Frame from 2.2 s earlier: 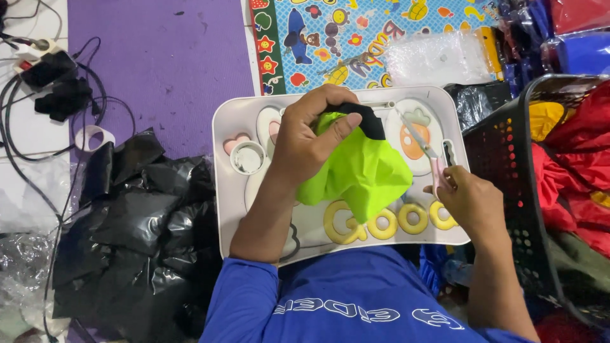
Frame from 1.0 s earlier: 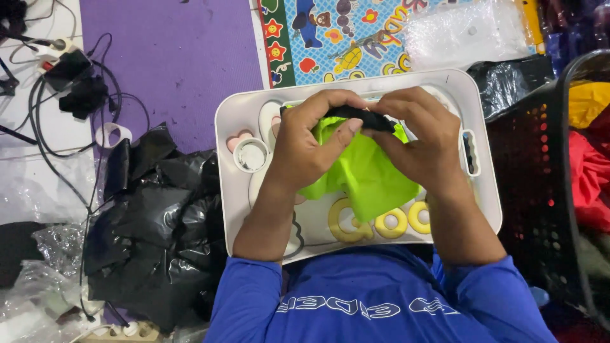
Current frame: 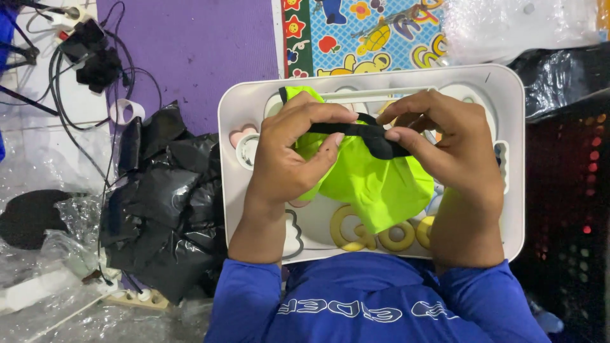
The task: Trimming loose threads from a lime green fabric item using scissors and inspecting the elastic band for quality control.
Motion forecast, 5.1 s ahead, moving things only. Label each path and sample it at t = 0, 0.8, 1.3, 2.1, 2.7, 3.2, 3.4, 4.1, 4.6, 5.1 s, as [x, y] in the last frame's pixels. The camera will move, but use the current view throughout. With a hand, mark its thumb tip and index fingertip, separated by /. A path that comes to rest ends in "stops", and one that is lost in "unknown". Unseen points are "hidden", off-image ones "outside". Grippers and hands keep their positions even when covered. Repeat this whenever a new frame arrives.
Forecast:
lime green fabric cover with black elastic trim: [370, 171] [367, 132] [374, 138] [368, 142] [369, 142] [372, 141] [372, 141] [372, 146] [378, 155] [377, 164]
left hand: [336, 137]/[354, 120] [365, 139]/[366, 149] [364, 132]/[390, 131] [369, 138]/[368, 148] [369, 139]/[364, 158] [369, 139]/[373, 147] [370, 139]/[372, 148] [363, 132]/[363, 122] [354, 128]/[356, 138] [330, 131]/[330, 133]
right hand: [388, 133]/[392, 114] [408, 132]/[417, 131] [416, 120]/[406, 127] [399, 139]/[404, 142] [396, 144]/[403, 146] [404, 128]/[407, 129] [400, 130]/[408, 130] [386, 131]/[390, 123] [431, 101]/[421, 116] [429, 99]/[422, 107]

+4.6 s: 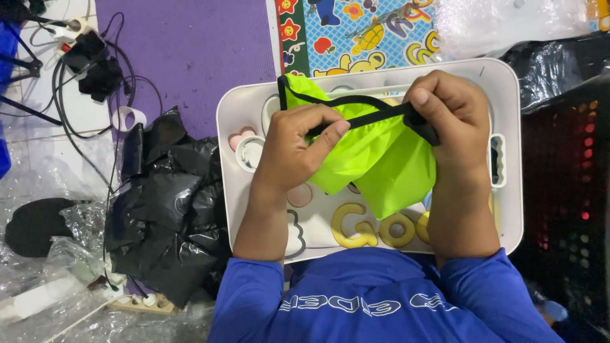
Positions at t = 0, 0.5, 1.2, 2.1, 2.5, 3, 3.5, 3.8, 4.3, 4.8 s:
lime green fabric cover with black elastic trim: [370, 148] [370, 157] [381, 166] [357, 115] [371, 99] [368, 111] [369, 127] [367, 125] [354, 128] [348, 124]
left hand: [344, 121]/[347, 131] [321, 125]/[321, 128] [333, 128]/[328, 135] [298, 111]/[281, 56] [353, 160]/[352, 96] [306, 108]/[299, 103] [274, 117]/[280, 123] [299, 117]/[298, 123] [342, 130]/[348, 115] [276, 106]/[282, 98]
right hand: [420, 92]/[412, 108] [419, 91]/[412, 98] [439, 100]/[442, 104] [450, 108]/[477, 103] [397, 127]/[401, 107] [439, 72]/[445, 67] [438, 97]/[428, 95] [427, 96]/[424, 94] [367, 125]/[371, 115] [437, 93]/[430, 61]

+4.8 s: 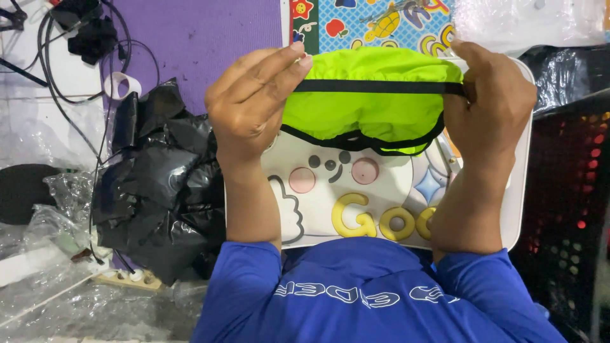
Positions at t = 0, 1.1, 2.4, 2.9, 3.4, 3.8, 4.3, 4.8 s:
lime green fabric cover with black elastic trim: [370, 100] [329, 96] [340, 126] [348, 123] [341, 119] [336, 117] [338, 125] [332, 140]
left hand: [301, 72]/[310, 61] [304, 130]/[322, 123] [272, 148]/[294, 149] [341, 171]/[338, 172] [336, 168]/[340, 157] [301, 156]/[310, 162] [281, 155]/[292, 163] [301, 163]/[310, 177]
right hand: [459, 79]/[460, 43] [345, 122]/[346, 127] [420, 145]/[401, 154] [387, 147]/[377, 158] [365, 158]/[362, 180] [395, 142]/[389, 158] [412, 142]/[396, 148] [402, 150]/[385, 150]

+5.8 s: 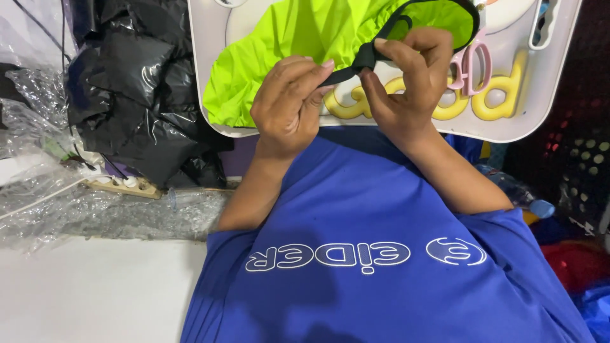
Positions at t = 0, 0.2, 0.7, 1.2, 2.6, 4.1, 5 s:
lime green fabric cover with black elastic trim: [319, 48] [325, 52] [349, 68] [345, 68] [344, 63] [349, 63] [349, 47]
left hand: [334, 81]/[331, 67] [323, 75]/[326, 68] [319, 75]/[330, 70] [317, 71]/[328, 72] [351, 84]/[351, 72] [339, 78]/[334, 65] [304, 73]/[298, 90]
right hand: [364, 66]/[381, 41] [375, 67]/[377, 67] [362, 91]/[363, 77] [375, 79]/[374, 76] [378, 82]/[379, 72] [361, 89]/[371, 70] [323, 133]/[346, 109]

